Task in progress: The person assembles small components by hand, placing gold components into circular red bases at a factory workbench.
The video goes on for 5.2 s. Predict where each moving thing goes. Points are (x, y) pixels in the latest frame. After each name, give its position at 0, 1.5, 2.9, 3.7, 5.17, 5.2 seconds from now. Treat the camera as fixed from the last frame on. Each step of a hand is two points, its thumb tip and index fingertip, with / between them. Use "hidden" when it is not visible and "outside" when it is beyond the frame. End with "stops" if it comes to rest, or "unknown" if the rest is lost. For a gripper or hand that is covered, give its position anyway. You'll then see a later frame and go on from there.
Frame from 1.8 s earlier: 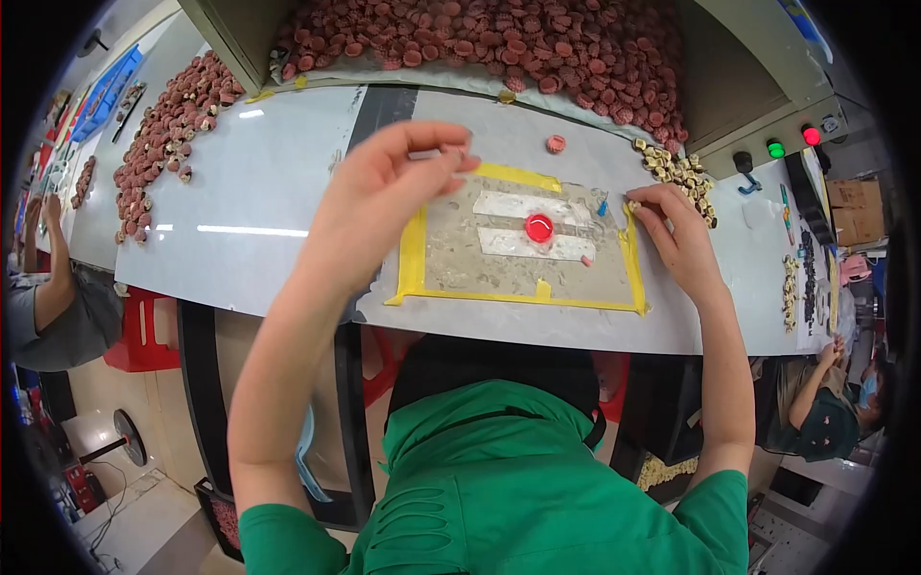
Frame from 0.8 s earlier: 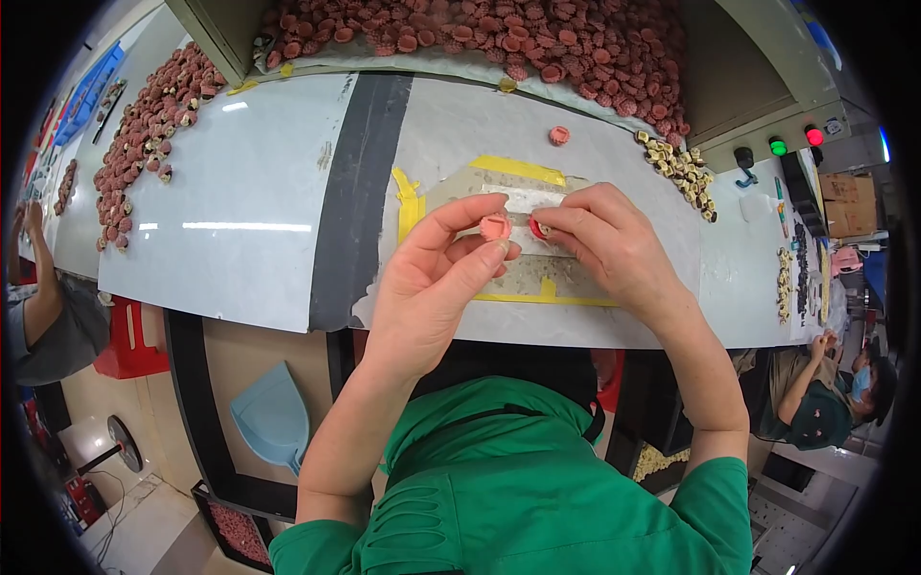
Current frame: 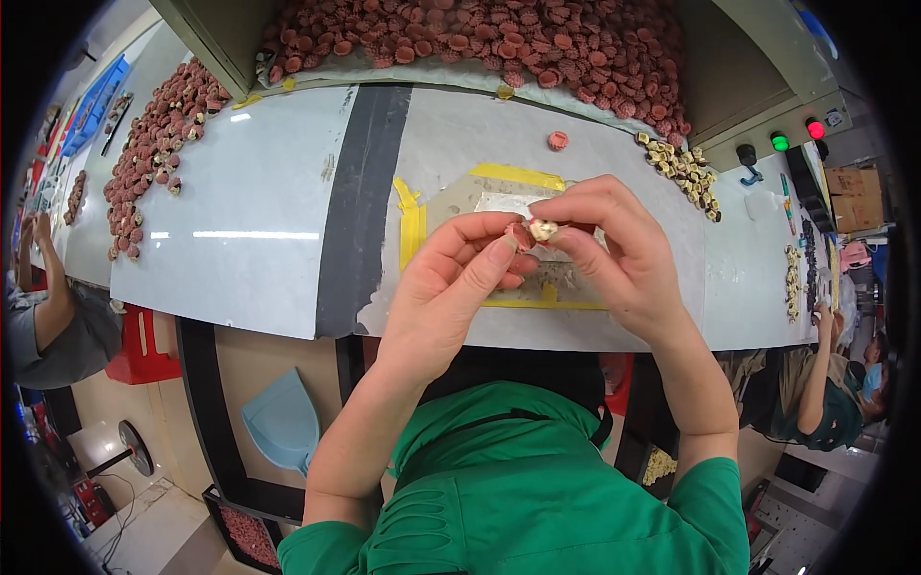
red ribbed round base: (521, 236) hidden (264, 144) (198, 159) stops
small gold and black component: (543, 230) hidden hidden (204, 161) stops
red ribbed round base: (557, 139) (557, 139) (557, 139) (476, 161) (514, 223) (514, 224)
small gold and black component: hidden hidden hidden (636, 191) (562, 218) (564, 217)
left hand: (504, 242)/(514, 220) (548, 251)/(538, 201) (301, 142)/(299, 114) (503, 166)/(499, 146) (496, 226)/(508, 199) (498, 226)/(511, 203)
right hand: (562, 237)/(547, 211) (542, 283)/(543, 247) (683, 190)/(683, 173) (657, 200)/(651, 192) (575, 228)/(568, 208) (579, 228)/(570, 207)

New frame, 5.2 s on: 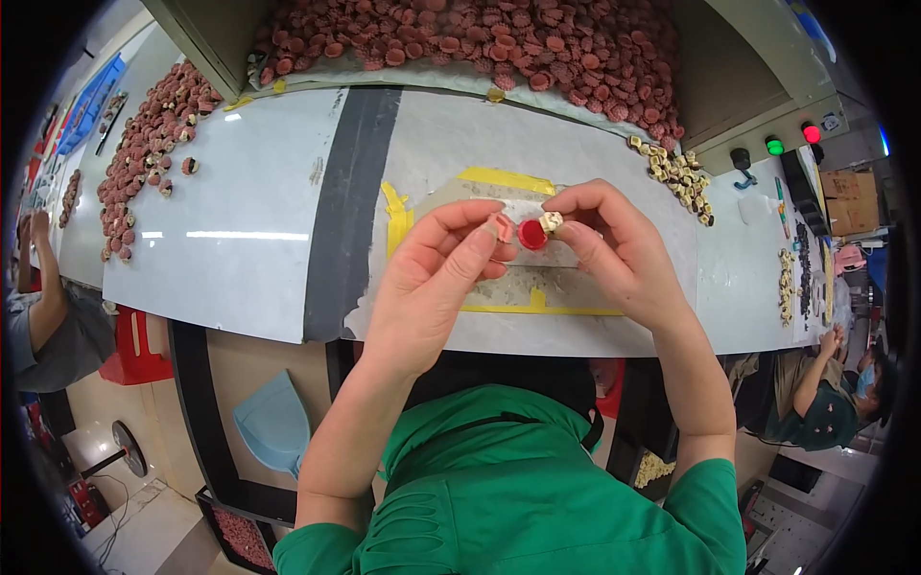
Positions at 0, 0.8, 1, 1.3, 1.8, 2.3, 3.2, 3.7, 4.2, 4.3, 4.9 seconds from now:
red ribbed round base: (501, 229) (514, 237) (518, 243) (533, 250) (542, 262) (542, 272) hidden hidden hidden hidden hidden
small gold and black component: (551, 221) (524, 237) (527, 243) (546, 252) (533, 263) (539, 274) hidden hidden hidden hidden hidden
red ribbed round base: hidden hidden hidden hidden hidden hidden (507, 85) (487, 215) (486, 219) (490, 218) (510, 229)
small gold and black component: hidden hidden hidden hidden hidden hidden (659, 211) (650, 204) (540, 229) (534, 234) (547, 220)
left hand: (483, 231)/(498, 207) (504, 252)/(509, 221) (501, 249)/(505, 202) (517, 250)/(499, 185) (520, 249)/(539, 216) (533, 260)/(540, 220) (520, 100)/(515, 79) (466, 210)/(487, 195) (463, 224)/(480, 186) (464, 226)/(481, 188) (488, 231)/(509, 204)
right hand: (566, 232)/(557, 212) (532, 253)/(531, 228) (529, 262)/(533, 215) (533, 277)/(532, 243) (560, 277)/(546, 247) (566, 278)/(553, 252) (672, 225)/(672, 214) (663, 214)/(659, 202) (565, 242)/(562, 225) (555, 245)/(553, 229) (565, 235)/(556, 207)

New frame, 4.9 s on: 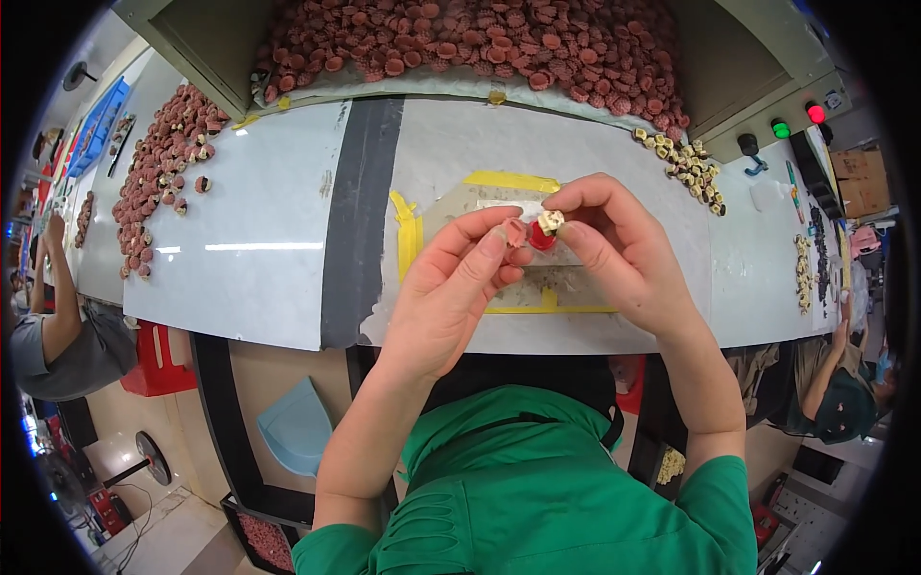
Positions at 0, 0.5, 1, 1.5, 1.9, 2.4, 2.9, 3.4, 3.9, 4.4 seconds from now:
red ribbed round base: (514, 233) (523, 235) (523, 246) (547, 255) (551, 261) (550, 261) hidden hidden hidden hidden
small gold and black component: (550, 221) (533, 238) (532, 247) (560, 255) (539, 260) (540, 261) hidden hidden hidden hidden
small gold and black component: hidden hidden hidden hidden hidden hidden hidden hidden (623, 181) (680, 222)
left hand: (491, 236)/(512, 208) (513, 251)/(513, 215) (515, 257)/(520, 223) (528, 254)/(511, 194) (525, 236)/(548, 215) (525, 237)/(544, 214) (460, 239)/(457, 201) (468, 122)/(475, 87) (555, 96)/(558, 78) (519, 101)/(522, 78)
right hand: (568, 235)/(557, 208) (546, 251)/(544, 223) (537, 268)/(545, 232) (547, 280)/(553, 245) (570, 282)/(561, 240) (571, 267)/(549, 247) (635, 237)/(630, 205) (680, 179)/(685, 155) (625, 199)/(625, 178) (683, 231)/(681, 215)

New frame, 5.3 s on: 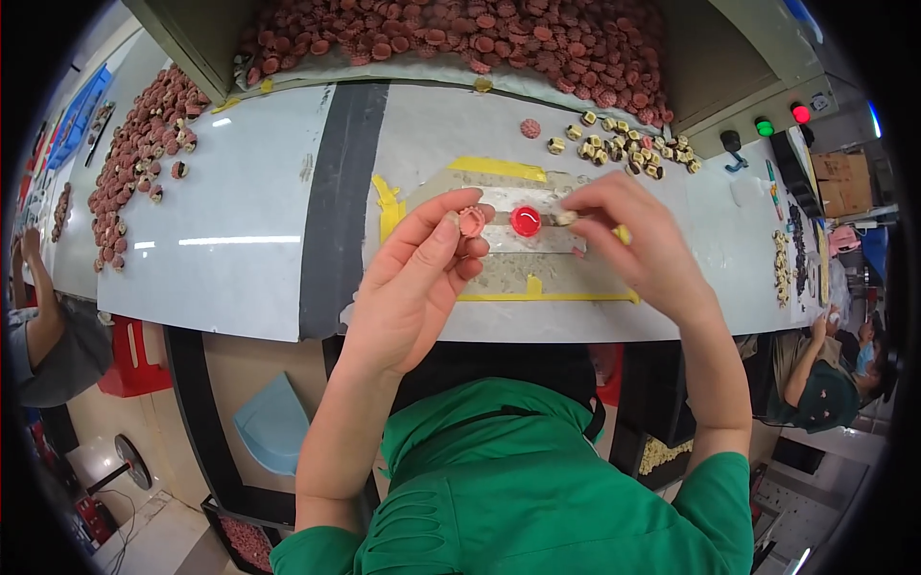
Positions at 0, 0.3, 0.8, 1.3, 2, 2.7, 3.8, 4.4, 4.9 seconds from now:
red ribbed round base: (471, 221) (472, 220) (483, 231) (490, 233) (509, 259) (515, 255) hidden hidden hidden
small gold and black component: (567, 217) (526, 219) (539, 212) (499, 236) (522, 260) (505, 255) hidden hidden hidden
red ribbed round base: (530, 128) (530, 128) (530, 128) (530, 128) (530, 128) (530, 128) (530, 128) (511, 171) (491, 217)
small gold and black component: (555, 145) (555, 145) (555, 145) (555, 145) (555, 145) (555, 145) (561, 142) (634, 206) (632, 207)
left hand: (446, 223)/(471, 189) (459, 234)/(472, 193) (458, 233)/(483, 205) (470, 235)/(497, 216) (486, 248)/(478, 191) (491, 240)/(511, 200) (524, 129)/(538, 100) (427, 148)/(429, 130) (465, 217)/(487, 190)
right hand: (587, 227)/(579, 212) (546, 230)/(539, 215) (561, 222)/(547, 198) (523, 245)/(505, 220) (513, 290)/(510, 242) (536, 269)/(520, 239) (586, 151)/(582, 135) (655, 219)/(650, 203) (650, 214)/(643, 199)

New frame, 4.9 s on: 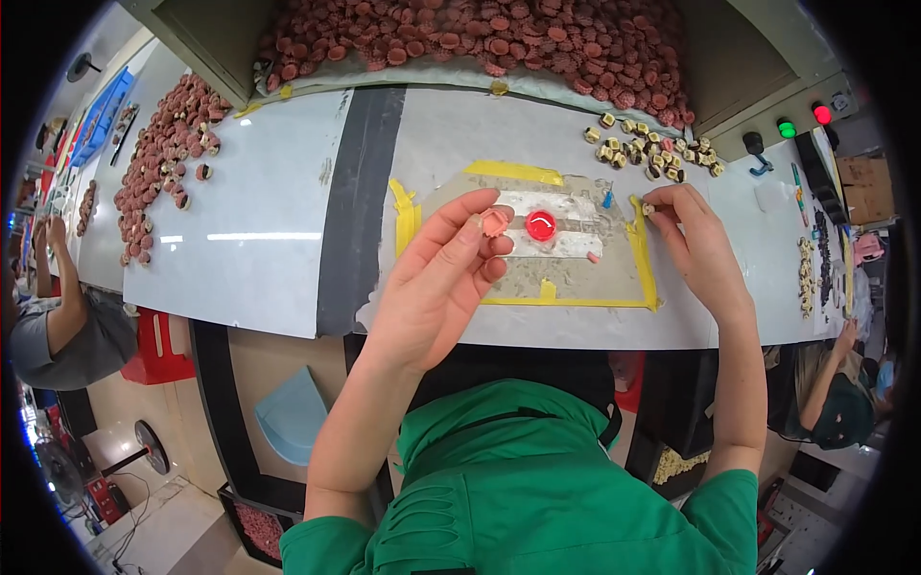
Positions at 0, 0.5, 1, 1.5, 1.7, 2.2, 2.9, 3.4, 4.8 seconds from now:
red ribbed round base: (494, 223) (493, 225) (505, 232) (513, 234) (521, 239) (545, 251) (557, 264) hidden (256, 150)
small gold and black component: (648, 210) (535, 227) (541, 222) (518, 236) (527, 240) (556, 251) (548, 263) hidden (257, 159)
left hand: (467, 223)/(492, 195) (471, 233)/(488, 197) (480, 238)/(496, 201) (503, 248)/(517, 221) (509, 256)/(516, 221) (524, 252)/(515, 189) (544, 248)/(555, 211) (487, 252)/(493, 194) (587, 57)/(588, 30)
right hand: (664, 218)/(657, 202) (561, 237)/(553, 219) (563, 236)/(552, 212) (537, 249)/(527, 222) (539, 256)/(533, 226) (539, 273)/(542, 239) (575, 271)/(556, 246) (605, 271)/(594, 233) (686, 238)/(681, 221)

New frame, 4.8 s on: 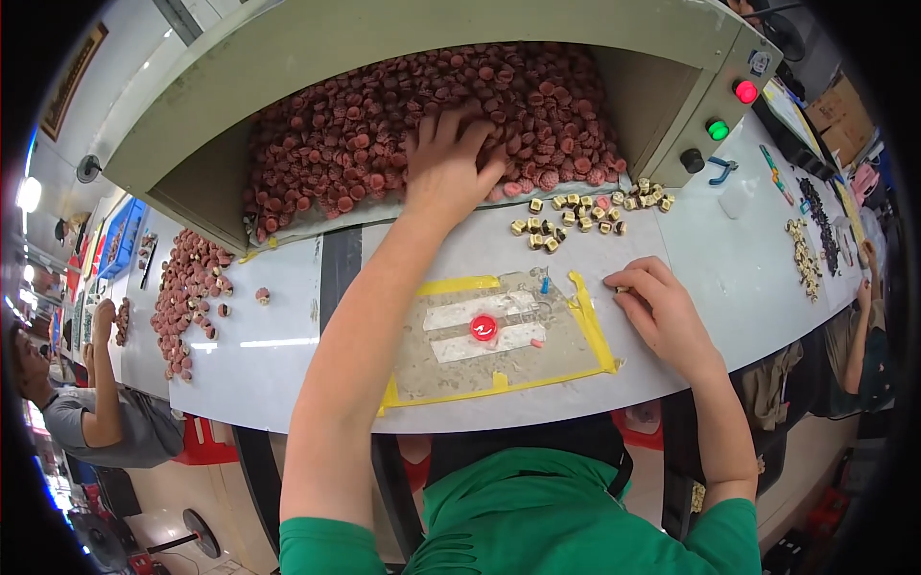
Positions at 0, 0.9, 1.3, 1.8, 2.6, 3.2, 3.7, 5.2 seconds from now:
red ribbed round base: hidden hidden (382, 235) (420, 335) (435, 351) (455, 363) hidden hidden
small gold and black component: (620, 287) (611, 301) (544, 314) (474, 336) (469, 340) (463, 363) hidden hidden
handful of red round bases: (482, 165) (428, 245) stops
left hand: (501, 156)/(495, 130) (432, 182)/(425, 159) (398, 249)/(399, 223) (395, 339)/(416, 310) (421, 356)/(437, 330) (447, 363)/(449, 324) (472, 364)/(461, 316) (485, 250)/(487, 234)
right hand: (628, 300)/(620, 286) (625, 309)/(620, 298) (562, 318)/(554, 304) (494, 342)/(485, 331) (482, 345)/(470, 328) (464, 380)/(455, 347) (478, 379)/(466, 357) (598, 276)/(592, 263)

